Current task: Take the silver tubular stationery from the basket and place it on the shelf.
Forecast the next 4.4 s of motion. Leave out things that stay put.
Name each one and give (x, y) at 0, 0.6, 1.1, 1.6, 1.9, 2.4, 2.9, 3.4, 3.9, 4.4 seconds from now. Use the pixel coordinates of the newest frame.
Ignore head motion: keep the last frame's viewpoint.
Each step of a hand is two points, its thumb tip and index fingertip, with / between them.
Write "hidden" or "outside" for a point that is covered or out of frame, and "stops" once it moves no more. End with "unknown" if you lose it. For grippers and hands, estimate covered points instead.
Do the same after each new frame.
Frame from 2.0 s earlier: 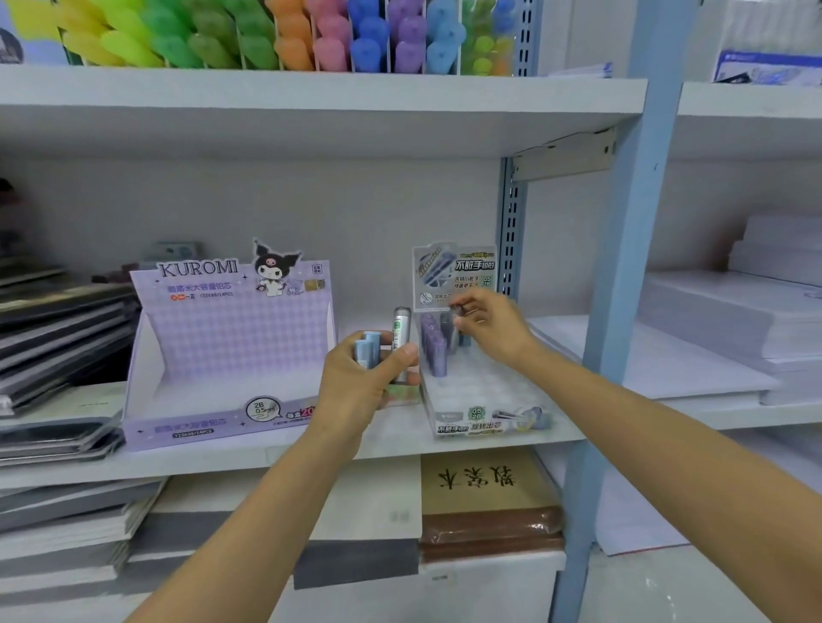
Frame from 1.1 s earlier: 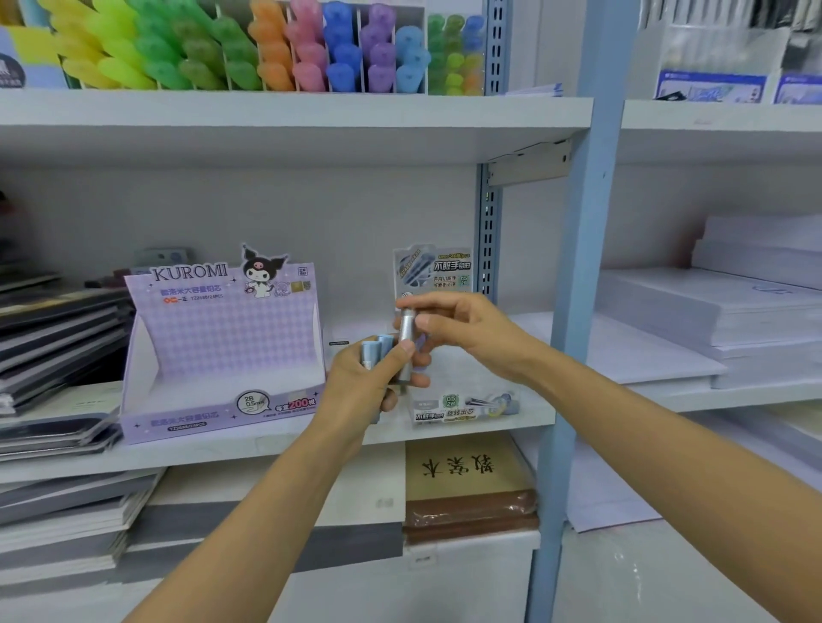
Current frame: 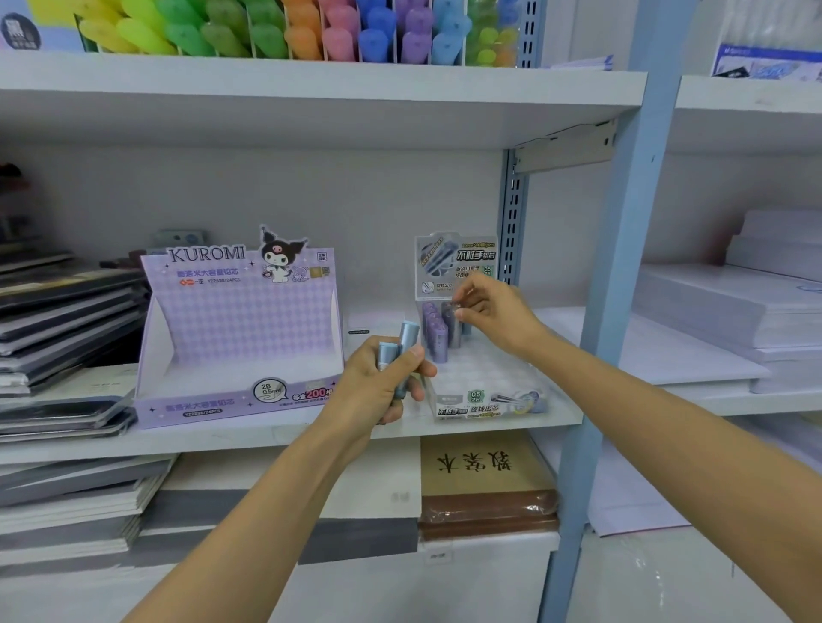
metallic blue tube: (406, 352) (430, 349) (443, 343) (488, 298) (471, 318) (470, 321) stops
metallic blue tube: (387, 358) (392, 358) (382, 345) (412, 370) (412, 362) (415, 355) (427, 349) (434, 331) (480, 308) (477, 324)
left hand: (420, 345)/(412, 349) (440, 348)/(437, 343) (438, 327)/(436, 324) (424, 339)/(439, 342) (418, 336)/(435, 340) (425, 358)/(425, 355) (434, 360)/(437, 352) (427, 325)/(431, 318) (454, 350)/(447, 324) (465, 422)/(470, 375)
right hand: (457, 315)/(456, 302) (443, 323)/(428, 314) (461, 343)/(454, 347) (501, 271)/(495, 264) (475, 299)/(473, 290) (472, 305)/(468, 297) (451, 303)/(436, 285) (449, 366)/(461, 344) (486, 283)/(474, 270) (480, 304)/(475, 297)

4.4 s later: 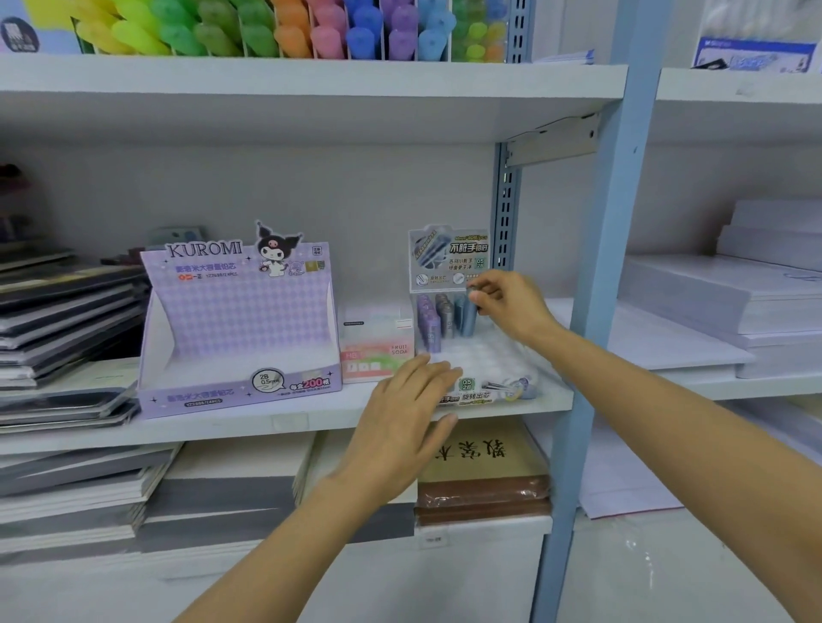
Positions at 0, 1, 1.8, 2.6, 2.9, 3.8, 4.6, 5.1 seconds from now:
metallic purple tube: hidden hidden hidden hidden hidden outside (377, 546) (422, 462)
silver tube: hidden hidden hidden hidden hidden outside (364, 587) (403, 502)
metallic purple tube: hidden hidden hidden hidden outside hidden (340, 544) (378, 448)
metallic purple tube: hidden hidden outside outside outside outside (323, 560) (358, 454)
left hand: (456, 408)/(461, 363) (348, 620)/(359, 593) outside outside outside outside (362, 528)/(373, 544) (411, 434)/(409, 446)
right hand: (472, 295)/(467, 288) (365, 576)/(361, 589) outside outside outside outside (397, 558)/(390, 550) (421, 457)/(415, 430)

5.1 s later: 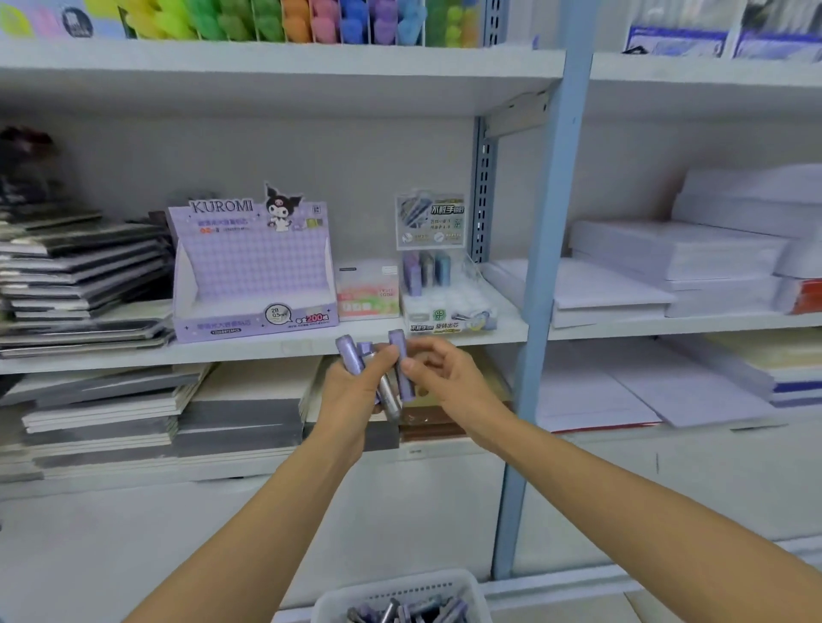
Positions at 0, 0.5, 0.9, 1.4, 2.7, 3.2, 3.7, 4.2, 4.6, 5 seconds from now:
metallic purple tube: (401, 364) (436, 263) (418, 274) (417, 281) (417, 281) (417, 281) (417, 281) (417, 281) hidden hidden
silver tube: (387, 394) (387, 330) (375, 324) (385, 319) (441, 262) (433, 272) hidden hidden hidden hidden
metallic purple tube: (367, 356) (368, 294) (356, 290) (358, 287) (381, 284) (381, 287) (399, 278) (418, 267) (422, 302) (427, 278)
metallic purple tube: (352, 360) (358, 292) (343, 288) (347, 287) (365, 282) (364, 284) (375, 282) (365, 279) (383, 275) (376, 292)
left hand: (393, 345)/(391, 355) (397, 283)/(396, 286) (378, 282)/(379, 286) (382, 277)/(382, 280) (391, 274)/(398, 269) (390, 279)/(397, 287) (403, 275)/(413, 281) (390, 270)/(397, 273) (407, 266)/(415, 269) (382, 273)/(398, 275)
right hand: (400, 361)/(397, 345) (438, 254)/(439, 236) (420, 269)/(419, 254) (416, 269)/(416, 262) (450, 247)/(441, 237) (431, 258)/(429, 254) (420, 243)/(406, 236) (442, 264)/(435, 252) (418, 294)/(413, 269) (429, 269)/(434, 259)

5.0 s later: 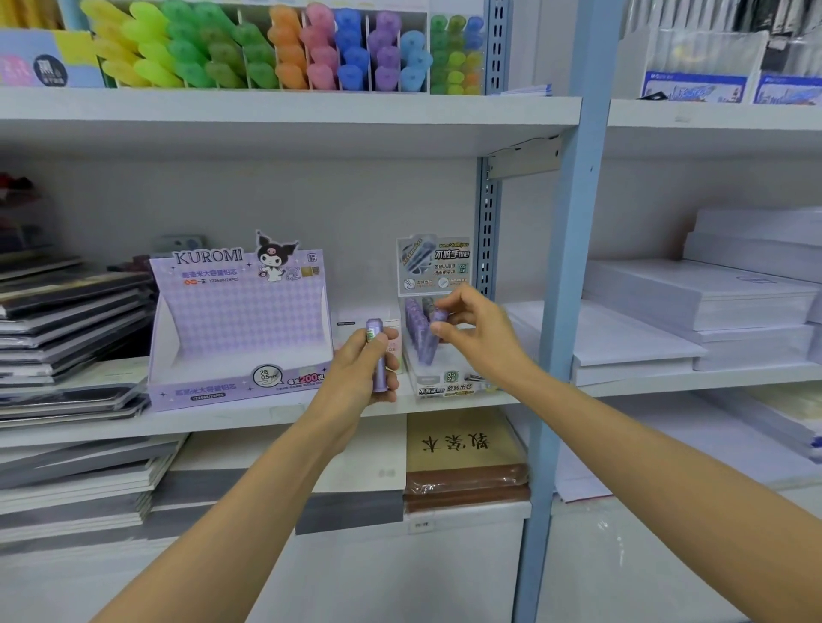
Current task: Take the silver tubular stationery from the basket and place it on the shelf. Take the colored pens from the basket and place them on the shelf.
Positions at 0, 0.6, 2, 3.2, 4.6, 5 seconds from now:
metallic purple tube: (433, 335) (427, 344) (431, 354) hidden hidden hidden
metallic purple tube: (376, 355) (381, 358) (435, 356) hidden hidden (430, 353)
purple and yellow pen: hidden hidden hidden hidden outside (339, 581)
grey pen: hidden hidden hidden hidden (353, 611) (280, 559)
pink and green pen: hidden hidden hidden hidden (332, 620) (259, 564)
green and yellow pen: hidden hidden hidden hidden outside (250, 575)
blue and lilac pen: hidden hidden hidden hidden outside (270, 567)
left hand: (383, 333)/(400, 335) (395, 358)/(394, 349) (420, 414)/(432, 357) outside outside (289, 568)/(290, 580)
right hand: (434, 326)/(440, 314) (424, 336)/(422, 326) (433, 338)/(428, 324) outside (363, 597)/(354, 582) (368, 565)/(364, 553)

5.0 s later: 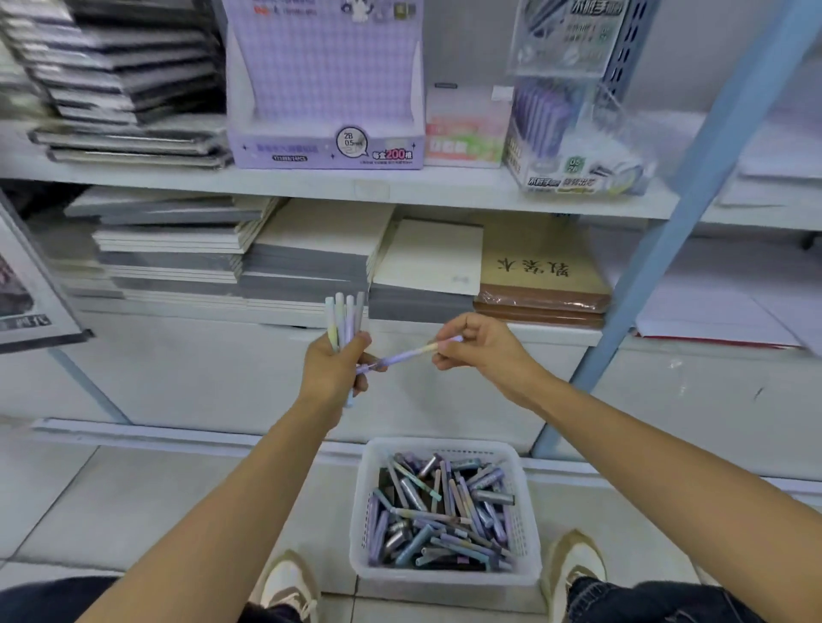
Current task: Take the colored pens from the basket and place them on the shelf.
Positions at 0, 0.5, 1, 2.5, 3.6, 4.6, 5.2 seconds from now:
purple and yellow pen: (411, 353) (438, 251) (440, 163) outside (448, 48) stops
grey pen: (358, 328) (334, 230) (399, 144) (403, 15) (413, 20) outside (436, 21)
pink and green pen: (340, 328) (308, 233) (370, 137) (380, 2) (400, 7) outside outside
green and yellow pen: (333, 334) (303, 241) (359, 150) (364, 13) (369, 23) outside outside
blue and lilac pen: (349, 331) (322, 237) (379, 149) (389, 9) (385, 13) outside outside
left hand: (366, 336)/(367, 346) (355, 233)/(346, 260) (436, 159)/(431, 166) (405, 7)/(406, 34) (415, 15)/(431, 27) outside outside
right hand: (439, 346)/(436, 336) (451, 290)/(440, 289) (455, 181)/(442, 171) outside (456, 3)/(458, 1) outside outside

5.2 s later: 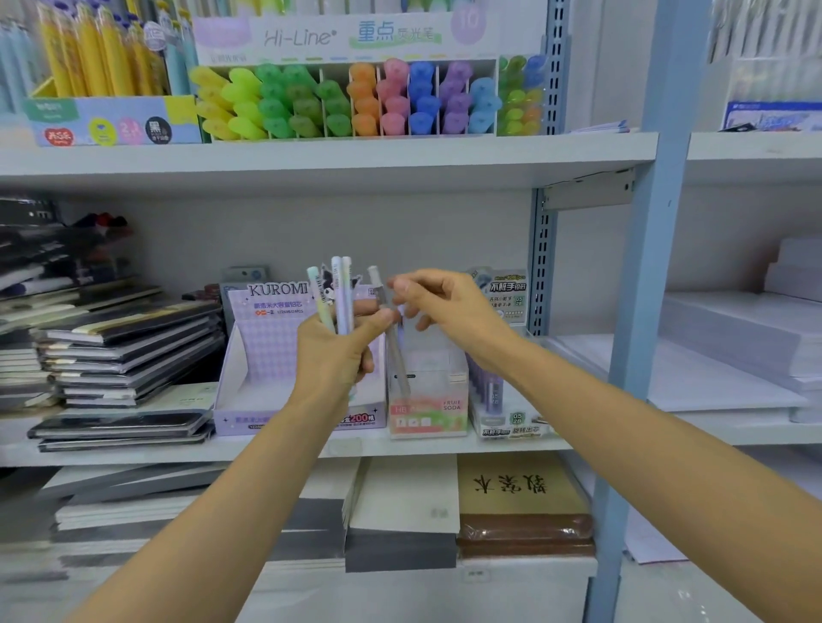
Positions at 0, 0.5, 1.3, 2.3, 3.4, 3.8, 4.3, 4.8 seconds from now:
grey pen: (389, 330) (429, 314) (408, 336) stops
pink and green pen: (347, 299) (349, 312) (373, 317) (411, 316) (431, 296) (425, 327) (427, 331) (423, 336)
green and yellow pen: (322, 310) (316, 318) (342, 334) (307, 319) (336, 307) (346, 324) (352, 331) (346, 333)
blue and lilac pen: (339, 302) (336, 307) (360, 321) (334, 314) (367, 311) (373, 312) (382, 317) (383, 316)
left hand: (386, 310)/(377, 310) (356, 321)/(378, 317) (371, 329)/(389, 327) (371, 318)/(363, 322) (360, 313)/(392, 315) (370, 314)/(393, 318) (379, 326)/(396, 328) (378, 328)/(390, 333)
right hand: (400, 284)/(391, 288) (441, 281)/(442, 284) (411, 302)/(410, 299) (456, 310)/(444, 304) (464, 248)/(463, 246) (437, 291)/(437, 292) (432, 295)/(432, 292) (428, 303)/(427, 304)

